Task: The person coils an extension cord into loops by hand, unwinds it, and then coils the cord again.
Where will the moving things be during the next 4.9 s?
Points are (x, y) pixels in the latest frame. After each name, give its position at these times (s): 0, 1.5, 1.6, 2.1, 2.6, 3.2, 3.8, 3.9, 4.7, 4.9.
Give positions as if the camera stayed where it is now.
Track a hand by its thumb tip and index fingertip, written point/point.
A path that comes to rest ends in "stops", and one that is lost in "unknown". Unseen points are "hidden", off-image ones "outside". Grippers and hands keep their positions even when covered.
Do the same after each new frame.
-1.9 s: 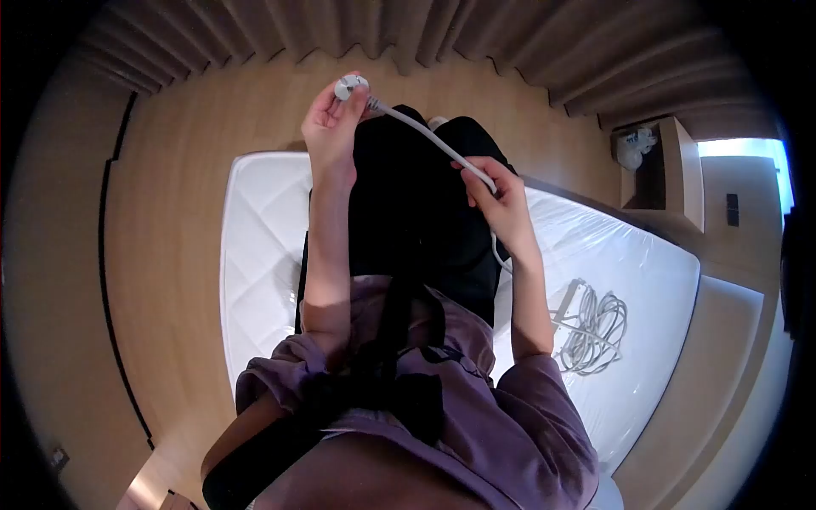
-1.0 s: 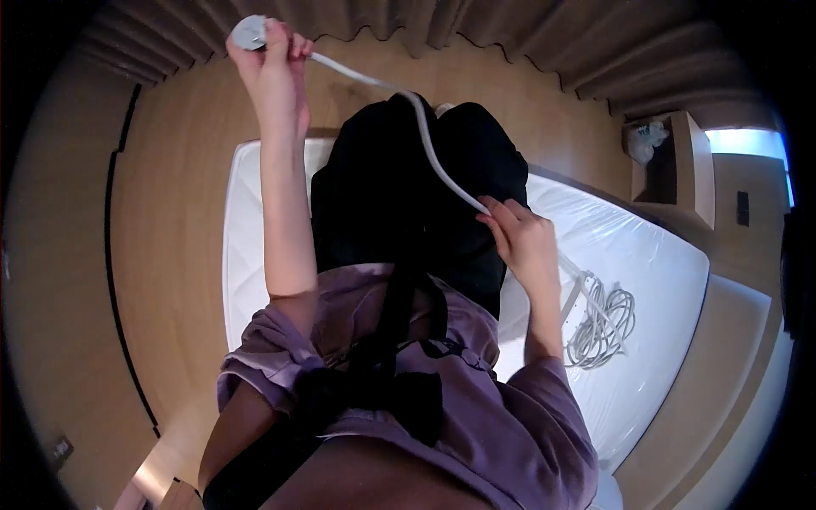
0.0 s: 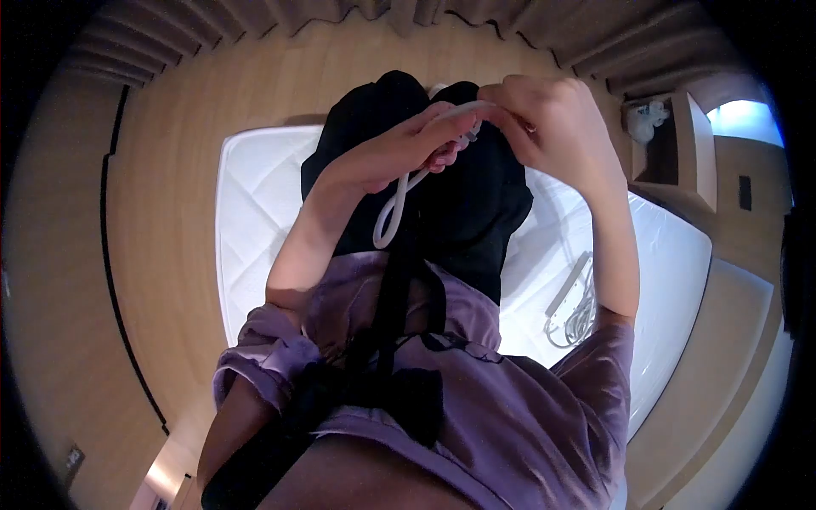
white extension cord with power strip: (403, 189) (418, 176) (417, 174) (394, 121) (455, 155) (448, 163) (439, 161) (437, 161) (432, 167) (430, 161)
left hand: (470, 117)/(477, 134) (463, 131)/(464, 136) (456, 126)/(453, 140) (378, 57)/(405, 61) (447, 92)/(452, 92) (477, 136)/(480, 126) (460, 118)/(456, 129) (455, 117)/(452, 127) (469, 136)/(466, 137) (454, 124)/(463, 137)
right hand: (498, 115)/(492, 105) (471, 101)/(478, 98) (470, 96)/(479, 95) (482, 187)/(470, 189) (451, 214)/(454, 209) (471, 173)/(437, 197) (448, 204)/(426, 193) (445, 204)/(426, 195) (422, 206)/(421, 200) (432, 201)/(424, 203)

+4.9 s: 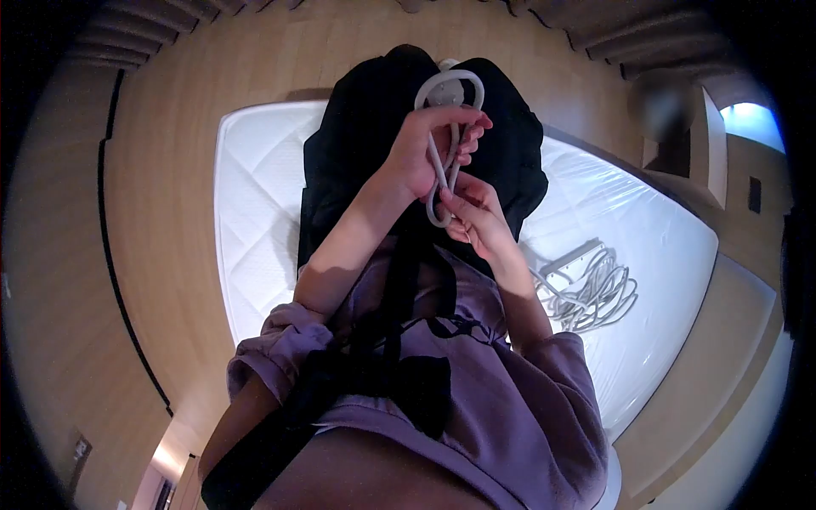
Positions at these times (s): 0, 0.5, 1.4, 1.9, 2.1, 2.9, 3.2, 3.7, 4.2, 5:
white extension cord with power strip: (444, 148) (435, 137) (428, 143) (431, 136) (440, 139) (408, 136) (425, 149) (390, 113) (401, 113) (273, 86)
left hand: (474, 108)/(483, 124) (470, 98)/(449, 122) (487, 72)/(467, 102) (423, 45)/(461, 117) (413, 47)/(460, 118) (367, 56)/(468, 130) (470, 110)/(473, 138) (401, 54)/(415, 72) (417, 69)/(437, 60) (205, 39)/(210, 38)
right hand: (444, 192)/(435, 193) (442, 201)/(438, 185) (563, 117)/(566, 105) (531, 40)/(528, 29) (506, 41)/(482, 30) (436, 24)/(468, 14) (437, 33)/(467, 23) (458, 93)/(441, 110) (434, 117)/(427, 118) (471, 156)/(470, 163)

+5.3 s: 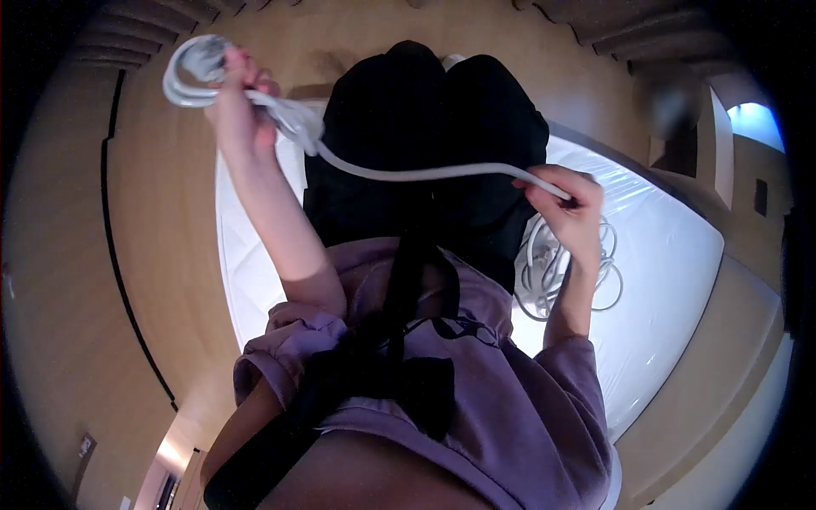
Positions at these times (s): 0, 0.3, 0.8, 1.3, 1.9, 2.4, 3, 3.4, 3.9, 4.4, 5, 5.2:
white extension cord with power strip: (261, 102) (381, 106) (426, 118) (432, 138) (381, 104) (358, 88) (381, 88) (382, 85) (368, 90) (315, 80) (453, 104) (449, 103)
left hand: (237, 52)/(245, 56) (401, 37)/(399, 51) (420, 37)/(477, 77) (472, 117)/(489, 128) (401, 43)/(426, 56) (360, 24)/(381, 36) (388, 28)/(408, 42) (391, 28)/(422, 22) (372, 25)/(409, 31) (312, 23)/(314, 33) (486, 66)/(480, 66) (435, 34)/(477, 60)
right hand: (526, 186)/(523, 176) (520, 124)/(516, 99) (480, 29)/(491, 13) (461, 34)/(472, 18) (487, 88)/(463, 84) (454, 139)/(450, 152) (446, 102)/(444, 81) (442, 116)/(443, 101) (436, 121)/(423, 124) (491, 171)/(494, 167) (475, 152)/(480, 121) (472, 109)/(489, 67)

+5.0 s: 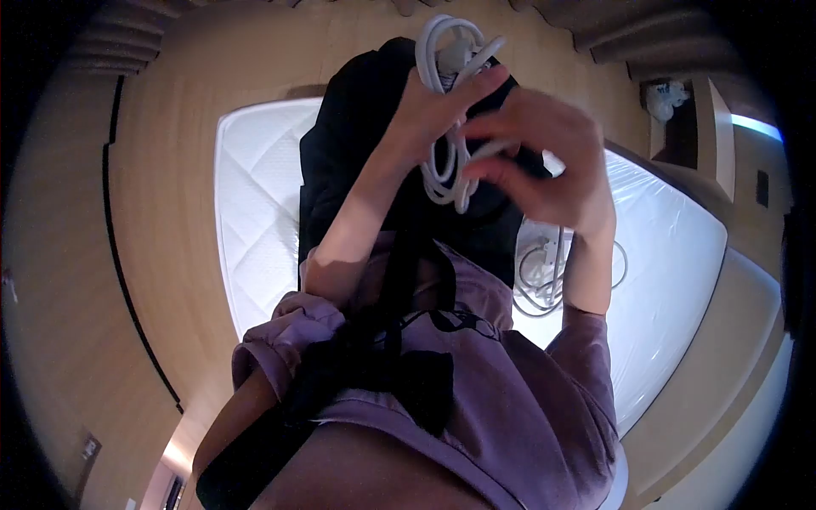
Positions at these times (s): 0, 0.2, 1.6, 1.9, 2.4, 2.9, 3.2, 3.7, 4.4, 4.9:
white extension cord with power strip: (451, 115) (447, 114) (382, 94) (389, 91) (410, 96) (354, 89) (249, 104) (325, 92) (330, 77) (434, 100)
left hand: (484, 73)/(478, 72) (432, 42)/(475, 66) (399, 51)/(451, 44) (394, 35)/(443, 15) (421, 55)/(455, 42) (343, 26)/(372, 10) (218, 61)/(232, 32) (303, 28)/(319, 1) (323, 33)/(316, 34) (477, 70)/(465, 66)
right hand: (473, 166)/(479, 136) (470, 124)/(487, 82) (577, 75)/(537, 86) (495, 91)/(480, 85) (473, 118)/(456, 99) (464, 164)/(471, 184) (507, 227)/(518, 238) (511, 217)/(505, 182) (481, 205)/(480, 182) (499, 128)/(503, 96)

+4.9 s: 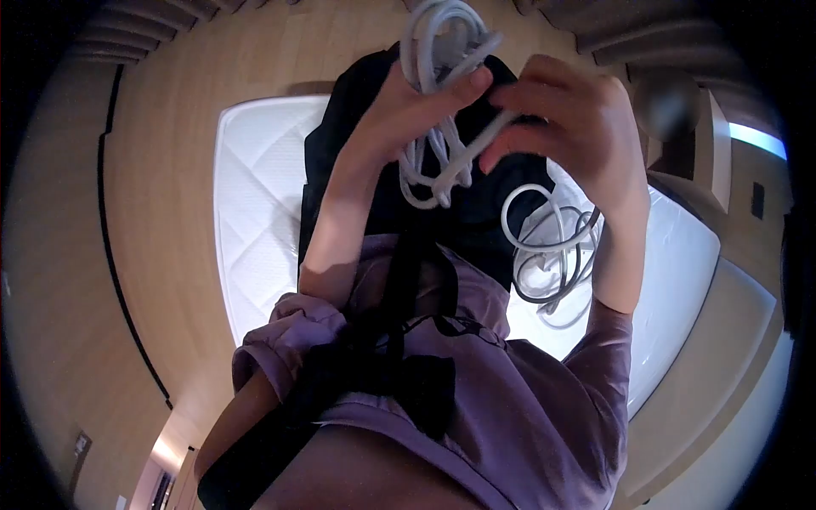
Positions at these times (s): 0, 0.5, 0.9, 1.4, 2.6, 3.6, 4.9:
white extension cord with power strip: (440, 108) (451, 129) (461, 129) (438, 133) (446, 137) (297, 105) (523, 211)
left hand: (486, 79)/(472, 74) (474, 57)/(493, 92) (457, 52)/(511, 99) (462, 86)/(511, 100) (453, 87)/(505, 81) (281, 65)/(281, 29) (552, 239)/(573, 169)
right hand: (505, 140)/(511, 108) (531, 131)/(515, 101) (514, 67)/(519, 50) (515, 33)/(495, 29) (482, 192)/(485, 208) (463, 256)/(478, 238) (536, 150)/(591, 110)

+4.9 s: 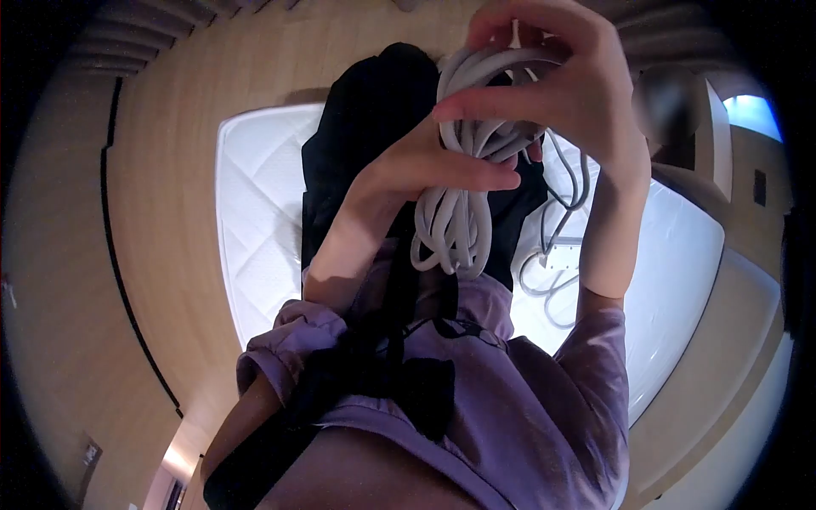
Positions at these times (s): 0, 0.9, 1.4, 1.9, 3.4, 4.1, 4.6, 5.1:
white extension cord with power strip: (467, 153) (369, 90) (359, 93) (397, 93) (420, 101) (308, 89) (432, 106) (477, 125)
left hand: (503, 179)/(526, 119) (355, 46)/(371, 17) (346, 61)/(376, 25) (394, 67)/(414, 36) (419, 60)/(450, 41) (288, 61)/(299, 54) (450, 71)/(438, 63) (460, 77)/(493, 91)
right hand: (461, 87)/(504, 41) (450, 156)/(454, 169) (495, 121)/(495, 157) (490, 99)/(475, 89) (454, 95)/(455, 100) (477, 196)/(475, 210) (499, 157)/(506, 141) (475, 90)/(482, 64)

